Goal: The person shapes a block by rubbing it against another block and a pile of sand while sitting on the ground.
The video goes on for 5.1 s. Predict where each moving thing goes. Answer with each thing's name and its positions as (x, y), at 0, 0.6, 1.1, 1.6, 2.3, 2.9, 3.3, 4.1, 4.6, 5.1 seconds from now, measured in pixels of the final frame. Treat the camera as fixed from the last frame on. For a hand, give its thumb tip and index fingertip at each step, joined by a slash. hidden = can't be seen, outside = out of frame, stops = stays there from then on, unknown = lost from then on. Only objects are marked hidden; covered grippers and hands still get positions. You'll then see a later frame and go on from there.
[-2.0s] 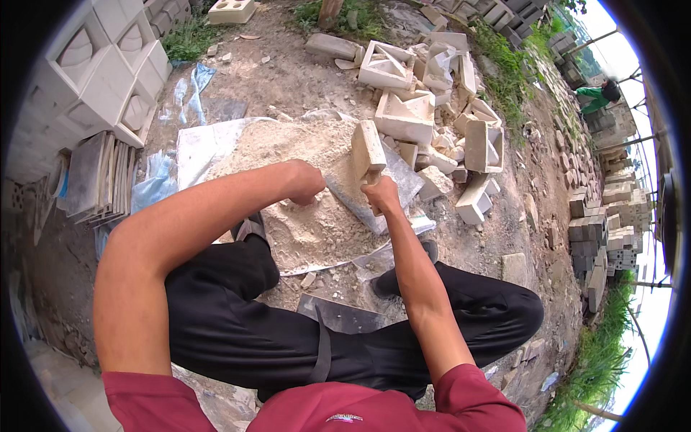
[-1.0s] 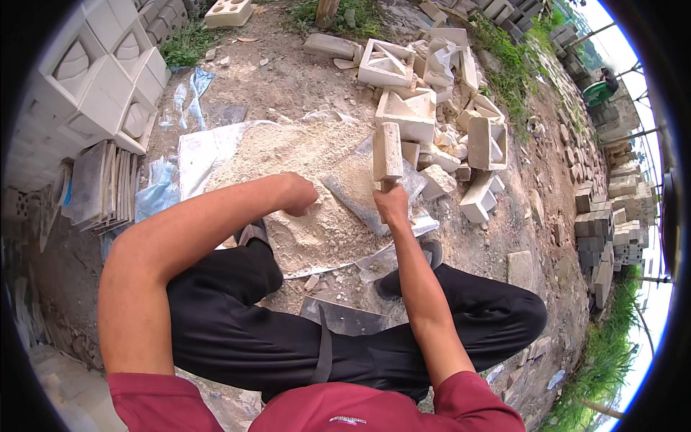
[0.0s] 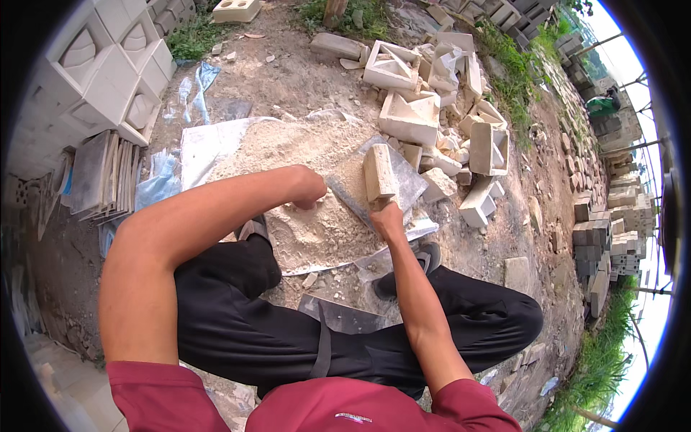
wooden mallet: (379, 175) (378, 175) (401, 177) (377, 175) (402, 181) (410, 171) (332, 178) (331, 180) (367, 181) (409, 164)
left hand: (307, 208)/(302, 198) (308, 210)/(303, 199) (310, 210)/(306, 202) (307, 201)/(302, 191) (283, 201)/(277, 188) unknown
right hand: (372, 207)/(382, 207) (371, 207)/(385, 210) (390, 206)/(403, 210) (357, 202)/(375, 206) (389, 208)/(402, 212) (396, 196)/(406, 203) (333, 214)/(349, 208) (335, 216)/(347, 210) (363, 218)/(379, 209) (388, 193)/(393, 201)

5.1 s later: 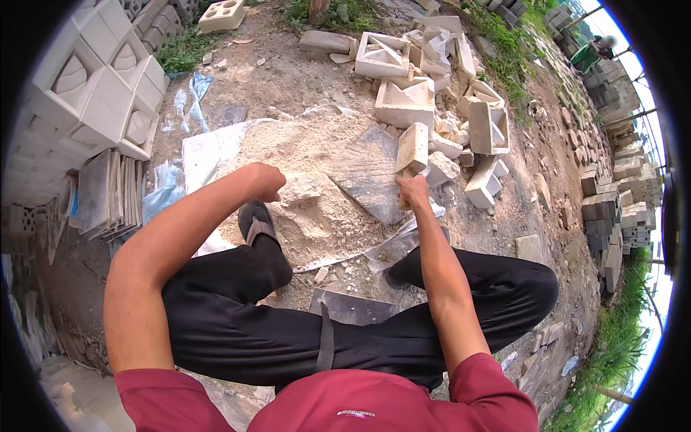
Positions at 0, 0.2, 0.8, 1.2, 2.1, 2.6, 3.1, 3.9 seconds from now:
wooden mallet: (412, 150) (370, 156) (369, 159) (372, 161) (398, 149) (387, 155) (383, 162) (382, 160)
small cream block fragment: (300, 189) (300, 189) (321, 192) (330, 197) (376, 173) (370, 168) stops
left hand: (274, 200)/(271, 187) (269, 183)/(261, 173) (295, 208)/(296, 175) (294, 204)/(295, 170) (359, 189)/(351, 165) stops
right hand: (394, 181)/(400, 188) (368, 191)/(378, 190) (363, 192)/(380, 191) (367, 191)/(379, 195) (387, 185)/(398, 188) (383, 194)/(398, 190) stops

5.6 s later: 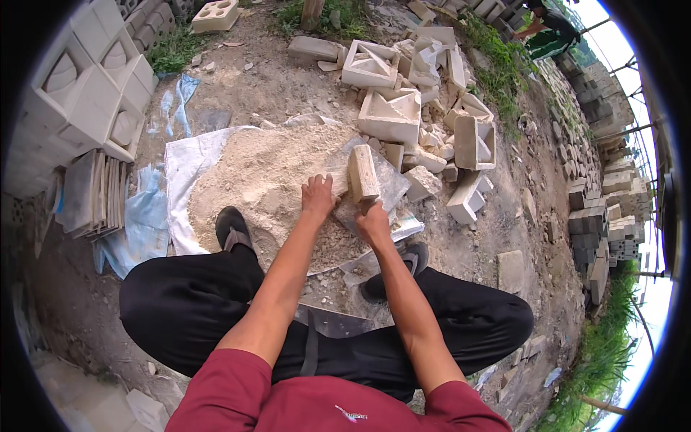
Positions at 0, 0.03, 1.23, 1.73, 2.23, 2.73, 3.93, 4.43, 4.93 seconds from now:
wooden mallet: (363, 175) (362, 174) (354, 178) (350, 172) (357, 161) (370, 161) (350, 161) (348, 171) (365, 179)
small cream block fragment: (336, 185) (334, 185) (325, 188) stops
left hand: (334, 199)/(327, 176) (334, 199)/(328, 176) (326, 203)/(316, 183) (327, 201)/(316, 182) (326, 202)/(314, 181) (329, 201)/(316, 179) (322, 202)/(309, 182) (317, 199)/(310, 182) (324, 201)/(310, 180)
right hand: (359, 211)/(374, 207) (360, 211)/(375, 207) (352, 215)/(367, 210) (347, 202)/(365, 202) (353, 189)/(372, 190) (359, 189)/(372, 195) (342, 183)/(357, 193) (340, 196)/(358, 200) (358, 204)/(376, 207)

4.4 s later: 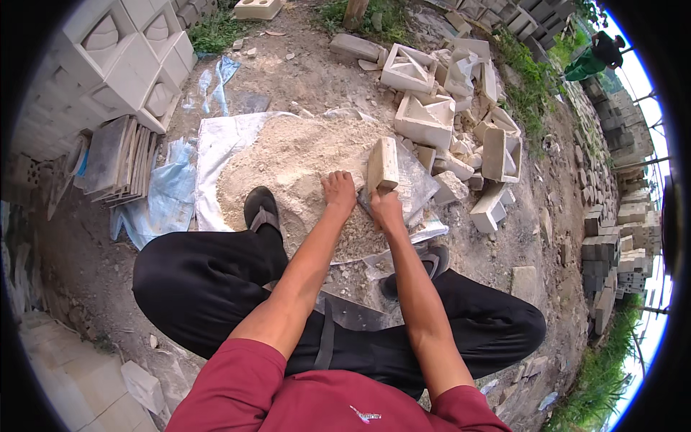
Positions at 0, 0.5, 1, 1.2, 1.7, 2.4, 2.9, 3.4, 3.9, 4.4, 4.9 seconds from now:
wooden mallet: (383, 166) (399, 176) (402, 171) (427, 167) (349, 166) (351, 171) (452, 167) (430, 162) (435, 132) (337, 106) (339, 107)
gray square tile: (402, 181) (402, 181) (402, 181) (402, 181) (402, 181) (402, 181) (402, 183) (400, 180) (386, 176) (351, 171) (347, 173)
small cream block fragment: (355, 181) (357, 182) (351, 181) (342, 174) (282, 145) (300, 153) (352, 184) (367, 203) (317, 132) (297, 148) (291, 151)
left hand: (350, 190)/(345, 173) (356, 193)/(345, 171) (353, 199)/(339, 173) (346, 189)/(328, 163) (299, 149)/(269, 148) (316, 161)/(286, 152) (356, 201)/(342, 173) (366, 222)/(362, 191) (330, 145)/(310, 132) (308, 154)/(292, 148) (303, 156)/(285, 152)
right hand: (374, 190)/(390, 196) (390, 200)/(406, 205) (395, 196)/(410, 200) (414, 192)/(429, 197) (352, 200)/(367, 196) (356, 212)/(371, 205) (431, 188)/(435, 195) (416, 190)/(427, 185) (421, 174)/(433, 161) (381, 143)/(382, 119) (376, 150)/(380, 122)

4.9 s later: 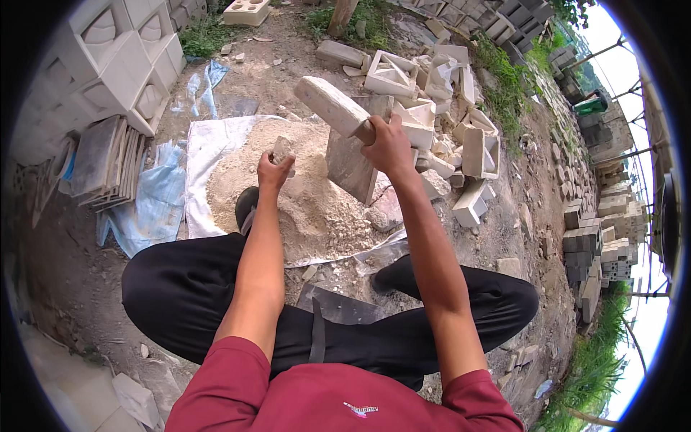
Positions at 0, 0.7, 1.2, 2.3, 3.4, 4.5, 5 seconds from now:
wooden mallet: (333, 107) (418, 151) (405, 172) (406, 184) (378, 167) stops
gray square tile: (353, 160) (390, 173) (392, 182) (405, 166) stops
small cream block fragment: (282, 151) (341, 167) (348, 172) (354, 181) stops
left hand: (294, 156)/(276, 153) (347, 184)/(329, 159) (354, 187)/(335, 161) (357, 196)/(344, 169) (352, 193)/(349, 172) stops
right hand: (368, 147)/(371, 121) (409, 190)/(417, 180) (396, 206)/(407, 194) (395, 211)/(407, 209) (374, 200)/(386, 193) stops

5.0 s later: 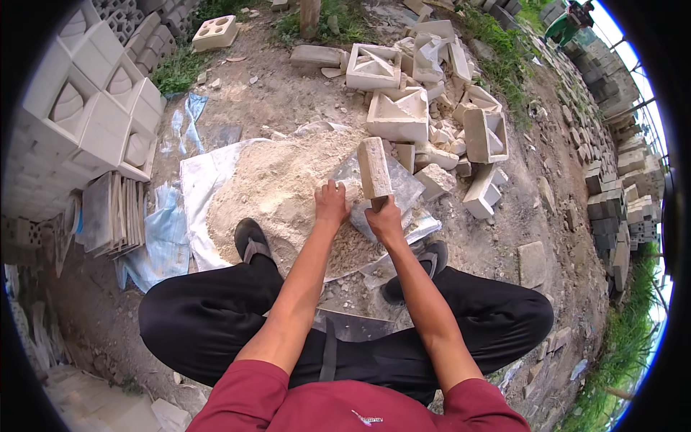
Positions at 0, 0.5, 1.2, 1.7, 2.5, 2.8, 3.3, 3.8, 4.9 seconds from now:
wooden mallet: (375, 170) (371, 179) (362, 166) (361, 169) (363, 162) (360, 171) (369, 164) (363, 170) (367, 173)
small cream block fragment: (349, 191) (345, 192) (337, 192) (339, 193) (332, 192) stops
left hand: (348, 205)/(341, 184) (344, 208)/(338, 188) (342, 208)/(334, 190) (342, 209)/(332, 191) (337, 204)/(324, 190) stops
right hand: (369, 209)/(383, 201) (371, 215)/(385, 204) (358, 201)/(373, 197) (358, 201)/(374, 198) (355, 194)/(372, 192) (353, 200)/(371, 200) (357, 193)/(372, 201) (355, 204)/(372, 201) (367, 207)/(375, 202)

